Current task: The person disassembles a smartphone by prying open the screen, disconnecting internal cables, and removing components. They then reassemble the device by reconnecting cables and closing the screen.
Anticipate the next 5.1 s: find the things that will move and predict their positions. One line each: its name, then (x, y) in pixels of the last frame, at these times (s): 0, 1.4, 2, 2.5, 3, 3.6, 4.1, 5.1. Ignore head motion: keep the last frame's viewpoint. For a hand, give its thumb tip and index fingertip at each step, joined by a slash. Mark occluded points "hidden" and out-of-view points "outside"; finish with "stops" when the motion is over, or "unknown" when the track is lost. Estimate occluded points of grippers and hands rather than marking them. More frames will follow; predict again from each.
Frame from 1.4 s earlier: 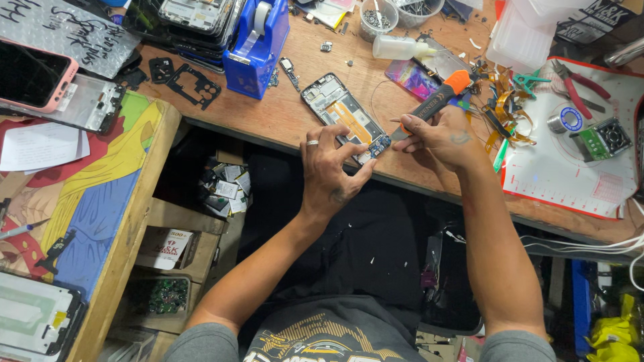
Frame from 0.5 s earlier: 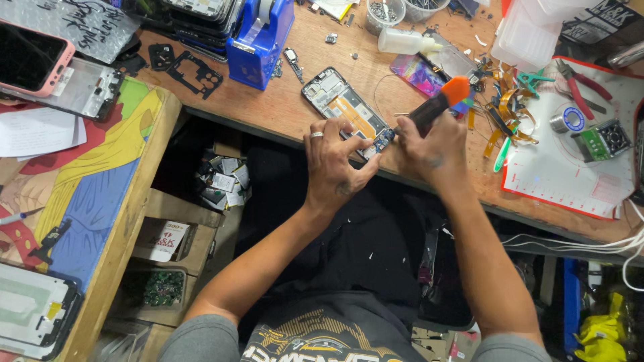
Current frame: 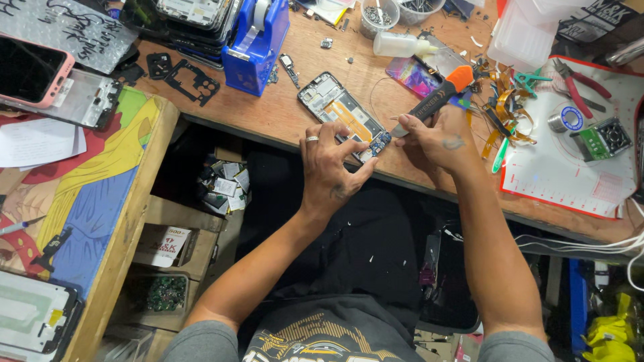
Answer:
opened smartphone frame with orange flex cable: (343, 117) (352, 118) stops
black and orange utility knife: (435, 100) (426, 133) (415, 109) (406, 123) (395, 105) (383, 104) (391, 144) (403, 131)
left hand: (376, 163)/(364, 149) (366, 169)/(361, 154) (363, 170)/(360, 154) (362, 171)/(361, 154) (368, 159)/(359, 154) (366, 153)/(357, 152) stops
right hand: (402, 118)/(405, 123) (396, 150)/(399, 137) (392, 145)/(396, 131) (385, 151)/(389, 138) (378, 145)/(379, 118) (374, 143)/(371, 120) (381, 156)/(392, 144) (380, 155)/(381, 148)

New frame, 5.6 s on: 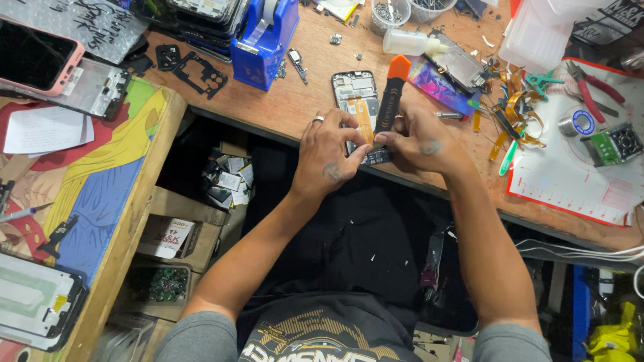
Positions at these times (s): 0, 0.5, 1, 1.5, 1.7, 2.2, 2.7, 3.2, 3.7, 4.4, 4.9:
opened smartphone frame with orange flex cable: (360, 119) (361, 118) (363, 118) (365, 117) (364, 114) (368, 121) (363, 128) (364, 140) (366, 139) (365, 145) (362, 144)
black and orange utility knife: (390, 101) (391, 102) (377, 103) (457, 134) (464, 157) (470, 158) (459, 153) (426, 171) (422, 168) (428, 176) (433, 176)
left hand: (370, 150)/(361, 148) (369, 149)/(362, 147) (365, 149)/(362, 147) (365, 174)/(364, 150) (383, 165)/(369, 142) (394, 155)/(397, 116) (396, 162)/(392, 116) (407, 167)/(388, 110) (396, 162)/(385, 114) (390, 165)/(388, 114) (399, 161)/(383, 116)
right hand: (376, 139)/(376, 118) (375, 142)/(380, 133) (370, 140)/(377, 138) (412, 145)/(426, 135) (417, 154)/(429, 146) (426, 155)/(432, 146) (422, 152)/(425, 146) (416, 163)/(414, 145) (414, 159)/(415, 140) (413, 167)/(409, 145) (409, 167)/(410, 147)

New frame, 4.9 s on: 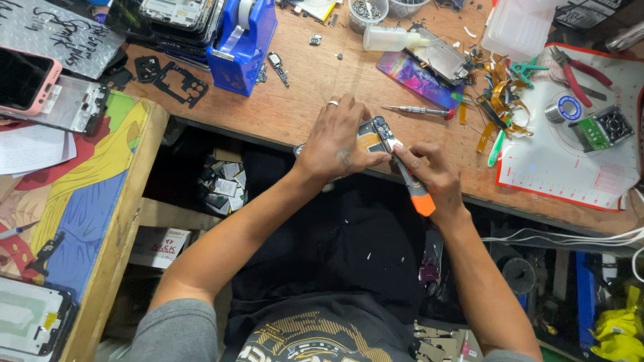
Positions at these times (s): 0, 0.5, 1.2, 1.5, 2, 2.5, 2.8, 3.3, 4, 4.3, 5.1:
black and orange utility knife: (411, 179) (403, 190) (405, 187) (404, 188) (408, 171) (438, 148) stops
small dark blue circuit board: (382, 129) (382, 129) (382, 129) (382, 129) (382, 129) (382, 129) (382, 129) (387, 121) (398, 111) (382, 103) (281, 86)
thin antenna wire: (314, 104) (314, 104) (314, 104) (314, 104) (314, 104) hidden hidden hidden hidden hidden (271, 119)
left hand: (386, 162)/(366, 118) (375, 171)/(367, 121) (376, 171)/(366, 121) (376, 172)/(364, 121) (382, 178)/(367, 126) (381, 155)/(375, 122) (370, 126)/(371, 124) (366, 117)/(375, 110) (368, 117)/(378, 107) (343, 134)/(353, 119) (252, 129)/(249, 131)
right hand: (396, 168)/(395, 148) (398, 175)/(394, 152) (391, 176)/(398, 147) (389, 175)/(394, 151) (389, 158)/(402, 135) (441, 145)/(438, 122) (439, 146)/(440, 123) (389, 130)/(397, 112) (386, 123)/(400, 101) (377, 115)/(393, 98) (284, 88)/(286, 75)

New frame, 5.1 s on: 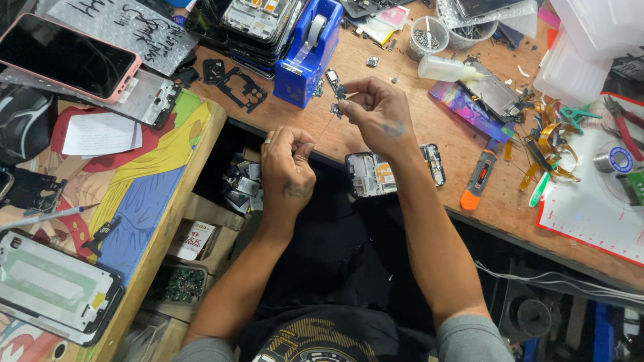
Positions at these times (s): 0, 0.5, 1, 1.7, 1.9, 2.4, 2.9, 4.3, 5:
opened smartphone frame with orange flex cable: (394, 171) (394, 171) (394, 171) (394, 171) (394, 171) (394, 171) (397, 175) (386, 132) (392, 128)
small dark blue circuit board: (339, 102) (333, 99) (322, 90) stops
left hand: (309, 139)/(307, 141) (305, 141)/(303, 141) (311, 143)/(307, 142) (509, 250)/(511, 246) (524, 296)/(525, 293) (528, 338)/(528, 340) (406, 230)/(411, 231) (362, 102)/(407, 109) (371, 95)/(408, 105)
right hand: (341, 103)/(343, 92) (338, 101)/(341, 90) (335, 110)/(338, 92) (552, 161)/(573, 147) (549, 177)/(575, 164) (536, 189)/(550, 177) (415, 207)/(435, 151) (413, 133)/(426, 123) (419, 128)/(422, 127)

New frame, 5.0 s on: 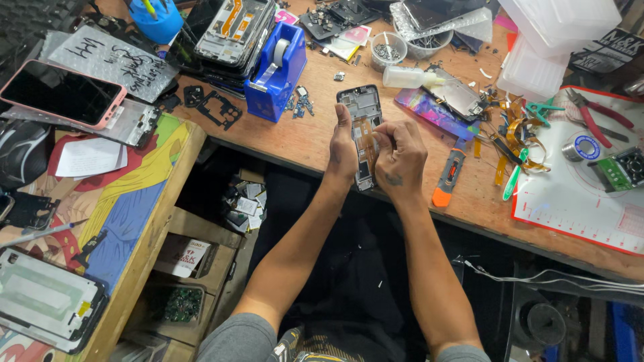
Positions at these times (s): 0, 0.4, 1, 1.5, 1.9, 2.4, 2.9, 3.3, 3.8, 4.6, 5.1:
opened smartphone frame with orange flex cable: (364, 137) (367, 137) (360, 130) (353, 132) (351, 130) (349, 132) (351, 133) (350, 132) (357, 127) stops
left hand: (336, 107)/(375, 114) (337, 105)/(378, 113) (325, 105)/(373, 101) (357, 109)/(361, 92) (355, 112)/(359, 89) (360, 115)/(357, 91) (356, 116)/(362, 92) (363, 119)/(361, 92) (372, 118)/(372, 100) (336, 107)/(373, 99) (362, 113)/(371, 91)
right hand: (379, 131)/(381, 130) (380, 135)/(382, 132) (379, 155)/(389, 148) (380, 145)/(391, 152) (367, 148)/(388, 148) (370, 148)/(381, 149) (370, 148)/(381, 139) (376, 147)/(384, 145) (370, 153)/(382, 163) (358, 163)/(375, 166) (365, 168)/(374, 172)

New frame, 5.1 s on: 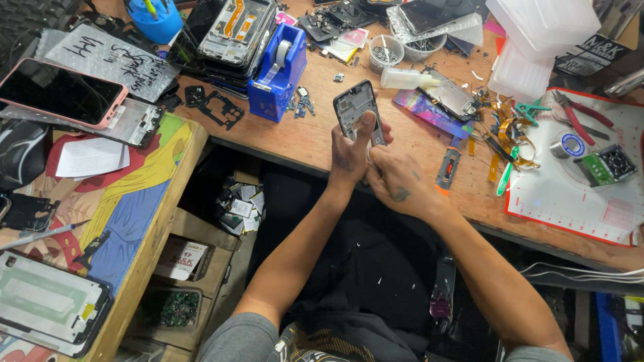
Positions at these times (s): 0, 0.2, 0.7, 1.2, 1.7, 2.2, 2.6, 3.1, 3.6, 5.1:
opened smartphone frame with orange flex cable: (362, 131) (366, 133) (367, 133) (371, 139) stops
translucent plastic film: (370, 147) (373, 147) (462, 84) (461, 287) hidden hidden hidden hidden hidden hidden
left hand: (368, 114)/(374, 94) (371, 116)/(380, 98) (349, 115)/(385, 100) (326, 107)/(387, 109) (331, 105)/(388, 110) (337, 107)/(389, 116) (331, 107)/(387, 116) (338, 105)/(376, 112) (346, 108)/(374, 113) (346, 108)/(389, 118)
right hand: (369, 168)/(378, 171) (369, 167)/(380, 173) (461, 112)/(459, 123) (470, 290)/(471, 287) (449, 344)/(450, 344) (453, 348)/(455, 348) (447, 258)/(451, 253) (358, 137)/(358, 123) (358, 135)/(360, 130) (394, 191)/(390, 181)

